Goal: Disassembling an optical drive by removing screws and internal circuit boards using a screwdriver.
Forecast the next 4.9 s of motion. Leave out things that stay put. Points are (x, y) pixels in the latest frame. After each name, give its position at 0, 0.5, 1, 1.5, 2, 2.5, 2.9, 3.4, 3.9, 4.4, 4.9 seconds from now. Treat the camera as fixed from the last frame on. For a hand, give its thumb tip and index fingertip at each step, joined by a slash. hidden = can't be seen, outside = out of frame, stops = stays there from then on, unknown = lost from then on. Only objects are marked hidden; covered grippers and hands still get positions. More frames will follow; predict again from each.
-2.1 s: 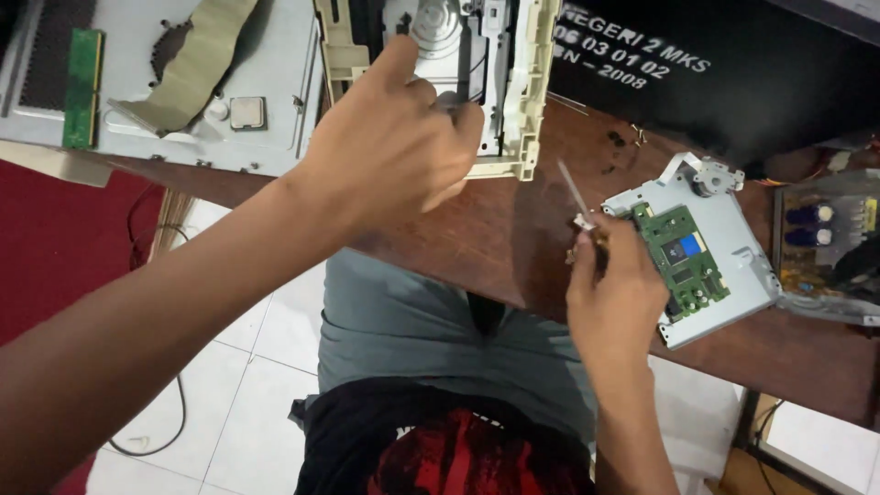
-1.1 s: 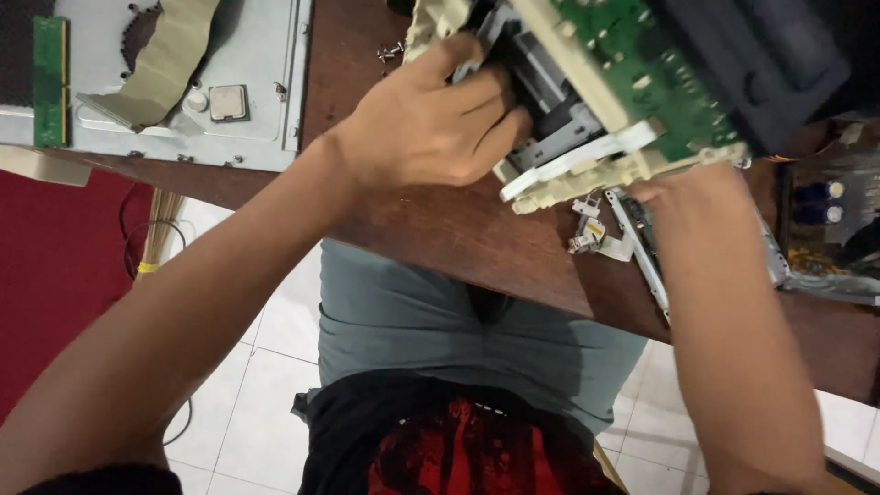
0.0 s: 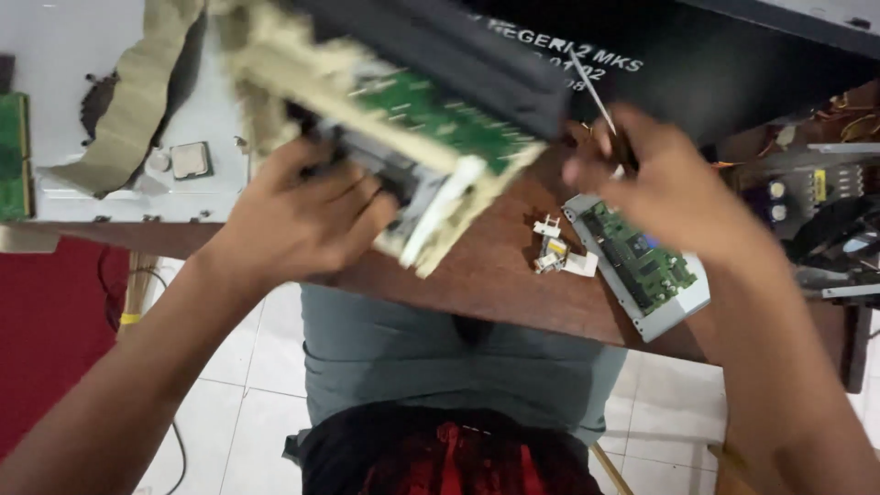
beige optical drive chassis: (392, 117) (312, 190) (331, 197) (329, 197) (329, 198) (329, 194) (328, 192) (326, 196) (331, 195) (333, 198) (341, 212)
amber-handled screwdriver: (609, 121) (614, 159) (619, 203) (584, 215) (585, 218) (571, 213) (591, 211) (615, 255) (646, 311) (609, 284) (581, 264)
laser pickup assembly with ribbon cable: (554, 250) (556, 252) (603, 258) (575, 280) (577, 292) (549, 240) (574, 234) (538, 259) (543, 289) (535, 242) (534, 249)
left hand: (384, 181)/(370, 209) (347, 286)/(340, 269) (373, 302)/(352, 265) (382, 304)/(350, 267) (309, 276)/(350, 266) (381, 285)/(358, 259) (378, 284)/(357, 253) (379, 291)/(361, 254) (381, 284)/(356, 256) (376, 300)/(352, 255) (346, 266)/(349, 290)
right hand: (570, 170)/(608, 166) (550, 285)/(586, 256) (663, 277)/(613, 244) (633, 293)/(582, 261) (636, 311)/(579, 265) (598, 242)/(544, 236) (624, 231)/(541, 226) (527, 292)/(592, 260) (527, 329)/(610, 306) (527, 271)/(563, 262) (525, 271)/(569, 272)

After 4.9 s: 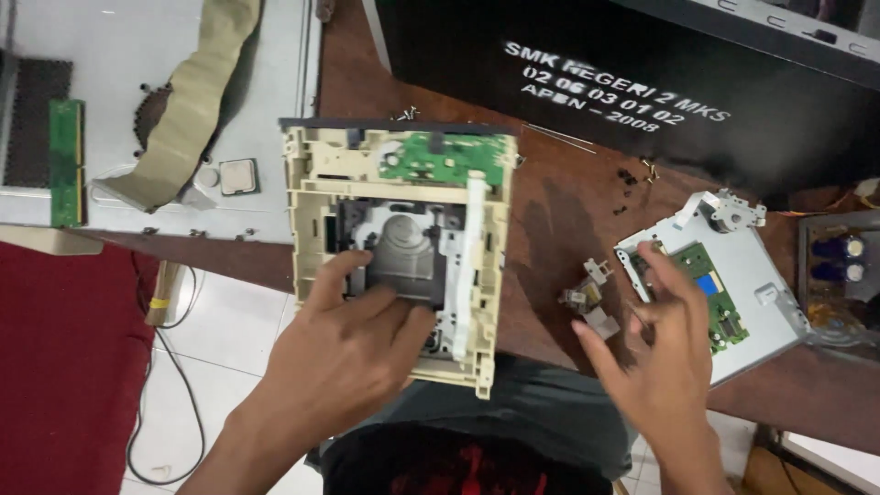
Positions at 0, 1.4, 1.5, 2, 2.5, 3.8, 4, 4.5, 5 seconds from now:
beige optical drive chassis: (399, 254) (385, 247) (383, 249) (399, 244) (408, 234) stops
amber-handled screwdriver: (649, 323) (553, 374) (556, 374) (691, 299) (835, 220) (876, 227) (874, 247) (876, 264) (862, 278)
spindle motor with ribbon cable: (736, 213) (736, 213) (736, 213) (736, 213) (735, 232) (805, 269) (816, 303) (809, 314) (812, 306)
metal plate with green circuit board: (718, 285) (718, 285) (718, 285) (718, 285) (702, 301) (678, 298) stops
left hand: (401, 312)/(402, 337) (438, 357)/(382, 329) (426, 342)/(394, 325) (462, 335)/(421, 278) (456, 333)/(457, 258) (452, 334)/(452, 254) (451, 334)/(452, 251) stops
right hand: (583, 322)/(635, 331) (538, 352)/(561, 371) (536, 350)/(561, 373) (725, 272)/(776, 299) (772, 231)/(808, 241) (840, 278)/(834, 259) (851, 305)/(839, 277) (838, 316)/(837, 297) (835, 305)/(827, 282)

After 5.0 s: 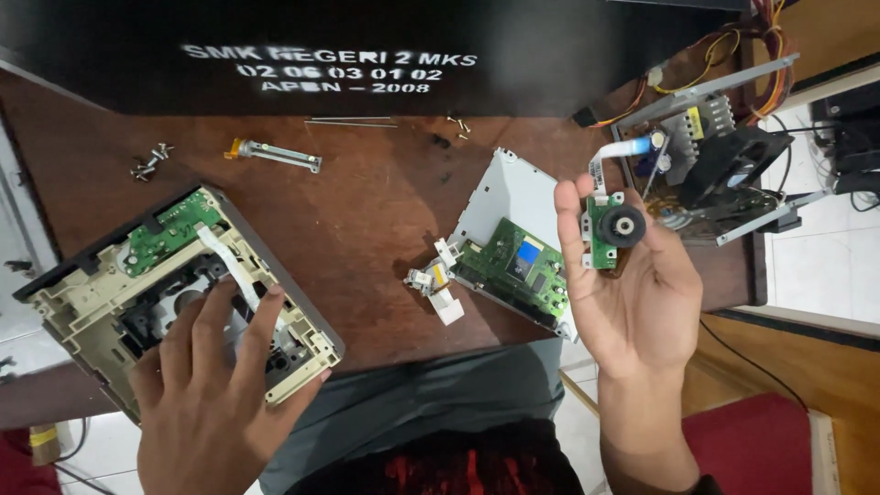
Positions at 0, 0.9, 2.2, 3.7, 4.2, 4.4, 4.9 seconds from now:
beige optical drive chassis: (183, 302) (200, 313) (193, 283) stops
amber-handled screwdriver: (649, 186) (560, 177) (472, 332) (498, 350) (502, 357) (504, 365) (509, 367)
laser pickup assembly with ribbon cable: (435, 278) (435, 278) (436, 320) (445, 280) (447, 288) (454, 295) (463, 302)
spindle motor with ribbon cable: (619, 227) (544, 185) (546, 192) stops
left hand: (320, 370)/(273, 290) (306, 436)/(285, 345) (433, 315)/(422, 281) (450, 296)/(434, 263) (449, 300)/(441, 271) (452, 307)/(443, 278) (459, 313)/(450, 289)
right hand: (637, 217)/(624, 199) (550, 201)/(566, 194) (443, 329)/(469, 327) (508, 364)/(492, 348) (512, 373)/(487, 355) (510, 378)/(483, 374) (502, 382)/(507, 367)

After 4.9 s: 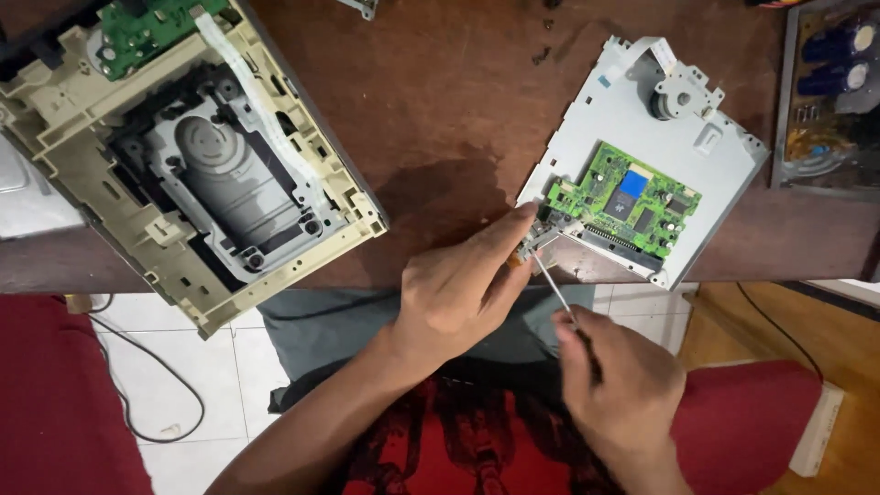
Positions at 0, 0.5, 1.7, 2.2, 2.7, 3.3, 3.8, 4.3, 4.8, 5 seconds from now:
amber-handled screwdriver: (571, 316) (582, 323) (566, 322) (556, 326) (589, 328) (591, 324) (586, 327) (581, 324) stops
laser pickup assembly with ribbon cable: (543, 235) (551, 247) (546, 247) (545, 256) stops
left hand: (529, 248)/(527, 215) (528, 253)/(532, 224) (518, 250)/(530, 228) (524, 263)/(530, 236) (537, 265)/(526, 242) (532, 261)/(528, 239) stops
right hand: (560, 333)/(566, 315) (611, 348)/(617, 312) (578, 340)/(556, 303) (563, 345)/(564, 389) (574, 336)/(597, 333) (601, 344)/(613, 327) (606, 359)/(612, 327) (595, 344)/(606, 311) (595, 344)/(601, 314) (595, 335)/(603, 314)

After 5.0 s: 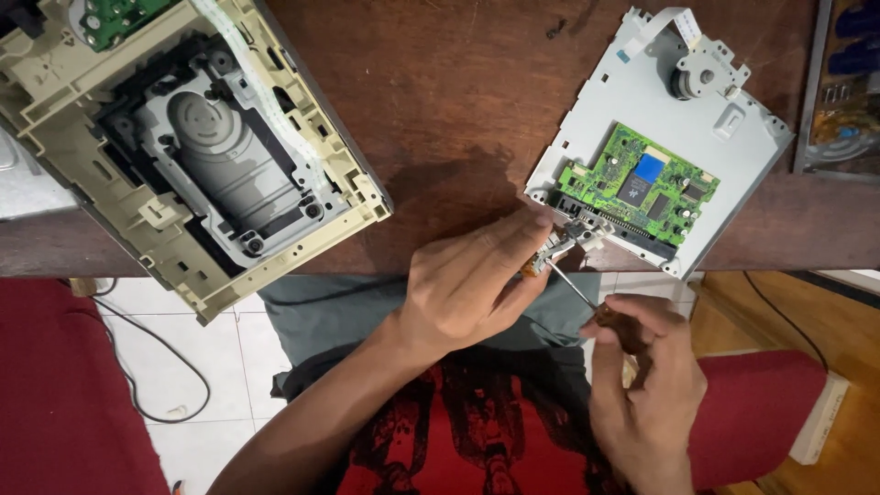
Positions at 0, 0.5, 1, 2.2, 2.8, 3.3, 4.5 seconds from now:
right hand: (607, 324)/(616, 303) (623, 337)/(609, 309) (608, 329)/(598, 304) (625, 335)/(607, 299) (605, 330)/(618, 300) (593, 334)/(617, 312) (583, 339)/(614, 324)

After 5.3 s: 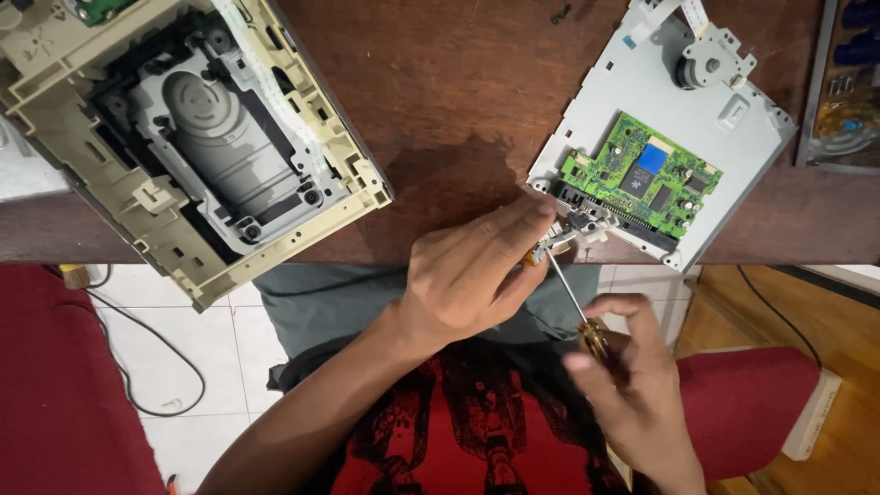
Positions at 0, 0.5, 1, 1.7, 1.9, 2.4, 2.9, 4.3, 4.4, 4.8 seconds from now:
amber-handled screwdriver: (583, 319) (589, 313) (586, 314) (570, 323) (581, 318) (599, 321) (578, 322) (570, 321) (571, 329) (602, 333)
laser pickup assembly with ribbon cable: (567, 227) (566, 227) (567, 227) (568, 232) (574, 235) (577, 239) (573, 241) (566, 251) (571, 260) (555, 242)
left hand: (540, 234)/(547, 213) (543, 236)/(549, 213) (543, 234)/(547, 212) (536, 247)/(549, 212) (551, 240)/(557, 217) (551, 241)/(561, 222) (538, 245)/(559, 222) (527, 249)/(546, 233) (536, 254)/(551, 241) (555, 256)/(545, 221)
right hand: (567, 352)/(586, 320) (576, 345)/(595, 328) (579, 338)/(587, 334) (590, 329)/(579, 375) (569, 340)/(567, 347) (599, 346)/(598, 305) (586, 340)/(559, 360) (579, 335)/(585, 384) (582, 334)/(593, 381) (628, 360)/(613, 377)

